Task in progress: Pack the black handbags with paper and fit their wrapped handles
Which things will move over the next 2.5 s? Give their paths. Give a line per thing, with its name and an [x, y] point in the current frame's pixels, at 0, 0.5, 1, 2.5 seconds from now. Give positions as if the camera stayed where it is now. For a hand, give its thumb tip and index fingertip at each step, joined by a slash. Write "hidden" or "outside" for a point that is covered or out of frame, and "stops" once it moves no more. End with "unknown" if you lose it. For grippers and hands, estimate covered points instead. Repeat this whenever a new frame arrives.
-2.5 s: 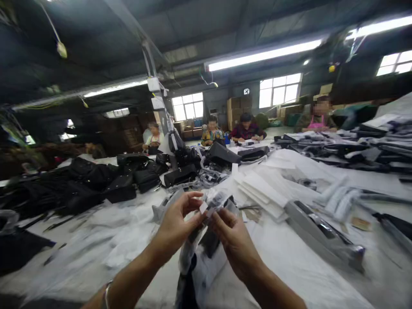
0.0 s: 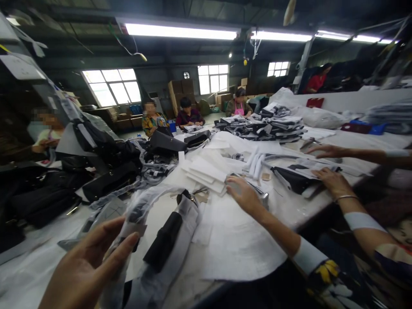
black handbag wrapped in white paper: [161, 249] [162, 246] [164, 244] [134, 277]
right hand: [227, 186]/[226, 182] [259, 182]/[258, 187] [270, 203]/[273, 206] [148, 234]/[144, 243]

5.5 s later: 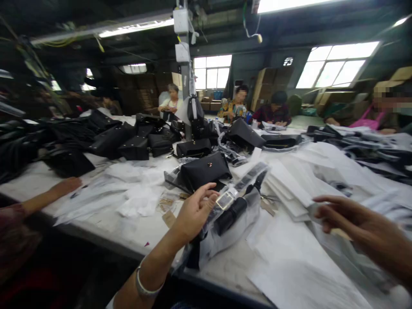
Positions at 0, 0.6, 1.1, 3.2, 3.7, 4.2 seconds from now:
black handbag wrapped in white paper: [229, 221] [221, 224] [220, 224] [236, 221] [229, 225] [233, 229]
brown paper hang tag: [340, 233] [277, 236] [231, 237] [214, 235] [199, 267] [223, 300]
left hand: [215, 195]/[216, 188] [226, 222]/[232, 209] [219, 216]/[219, 218] [195, 234]/[191, 227] [186, 286]/[192, 286] [191, 284]/[202, 280]
right hand: [316, 206]/[308, 201] [241, 195]/[226, 198] [235, 224]/[237, 211] [224, 225]/[221, 201] [213, 241]/[204, 224] [219, 231]/[208, 220]

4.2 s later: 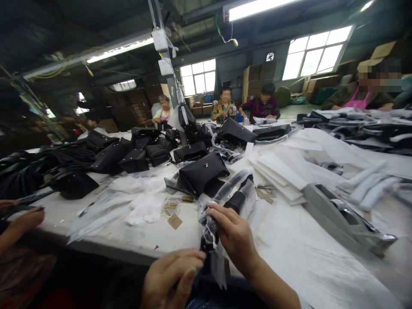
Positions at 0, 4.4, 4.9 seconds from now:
black handbag wrapped in white paper: [229, 215] outside hidden
right hand: [217, 219]/[206, 210] outside [344, 188]/[323, 176]

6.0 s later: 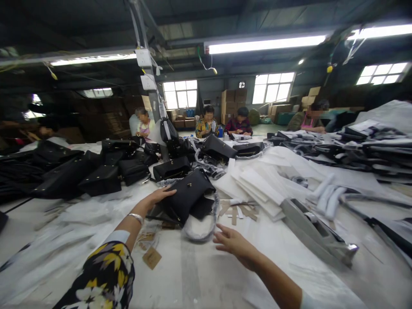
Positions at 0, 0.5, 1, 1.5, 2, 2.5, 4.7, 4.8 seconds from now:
black handbag with gold clasp and wrapped handle: [188, 196] [190, 200] [195, 205] [178, 210] [210, 232] [209, 240] [220, 236] [220, 236]
small clear plastic sleeve: hidden hidden hidden hidden hidden hidden [130, 259] [152, 271]
left hand: [176, 187]/[172, 188] [178, 190]/[177, 192] [185, 203]/[185, 197] [159, 211]/[158, 204] [206, 255]/[198, 231] [195, 281]/[201, 281] [136, 243]/[134, 242] [154, 277]/[153, 275]
right hand: [213, 232]/[212, 224] [211, 221]/[209, 220] [218, 219]/[215, 221] [245, 219]/[221, 218] [228, 237]/[228, 224] [238, 224]/[236, 213] outside/[197, 302] outside/[191, 290]

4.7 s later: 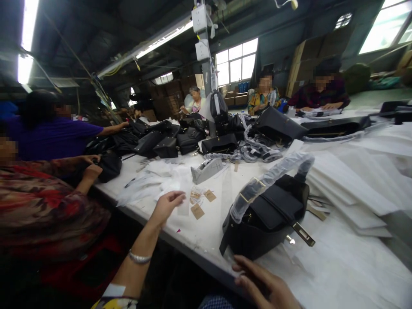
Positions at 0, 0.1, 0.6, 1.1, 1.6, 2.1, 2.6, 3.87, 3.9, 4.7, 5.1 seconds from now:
small clear plastic sleeve: [183, 204] [197, 218] [214, 278] [227, 266] [230, 287] [203, 293] [205, 278] [204, 287] [204, 287] [218, 255] [219, 249]
left hand: [187, 195]/[186, 194] [198, 223]/[198, 221] [212, 265]/[213, 265] [223, 254]/[223, 258] [228, 278]/[233, 275] [202, 275]/[200, 263] [199, 265]/[198, 252] [204, 282]/[201, 256] [204, 281]/[201, 255] [224, 234]/[223, 222] [221, 231]/[223, 220]
right hand: [240, 277]/[232, 258] [233, 268]/[227, 246] [223, 273]/[220, 265] [237, 259]/[233, 245] [226, 260]/[224, 253] [223, 259]/[228, 274] [216, 266]/[217, 276] [218, 260]/[218, 274] [217, 260]/[217, 273] [225, 241]/[225, 250] [226, 236]/[228, 252]

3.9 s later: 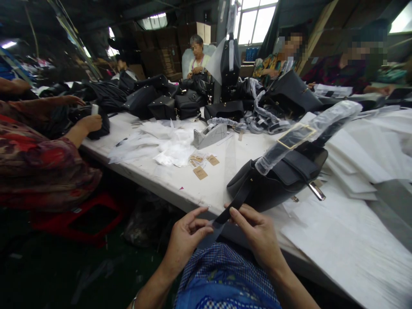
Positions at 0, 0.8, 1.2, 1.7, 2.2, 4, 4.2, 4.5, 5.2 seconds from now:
small clear plastic sleeve: [214, 232] [230, 207] [231, 202] [236, 197] [239, 201] hidden hidden [234, 201] [237, 205]
left hand: [213, 228]/[208, 209] [239, 188]/[235, 179] [237, 185]/[234, 178] [230, 205]/[238, 199] [230, 213]/[242, 209] unknown
right hand: [231, 210]/[229, 221] [240, 195]/[235, 203] [242, 190]/[239, 205] [240, 191]/[239, 206] [243, 191]/[238, 210] outside outside [280, 227]/[272, 230] [243, 203]/[238, 209]

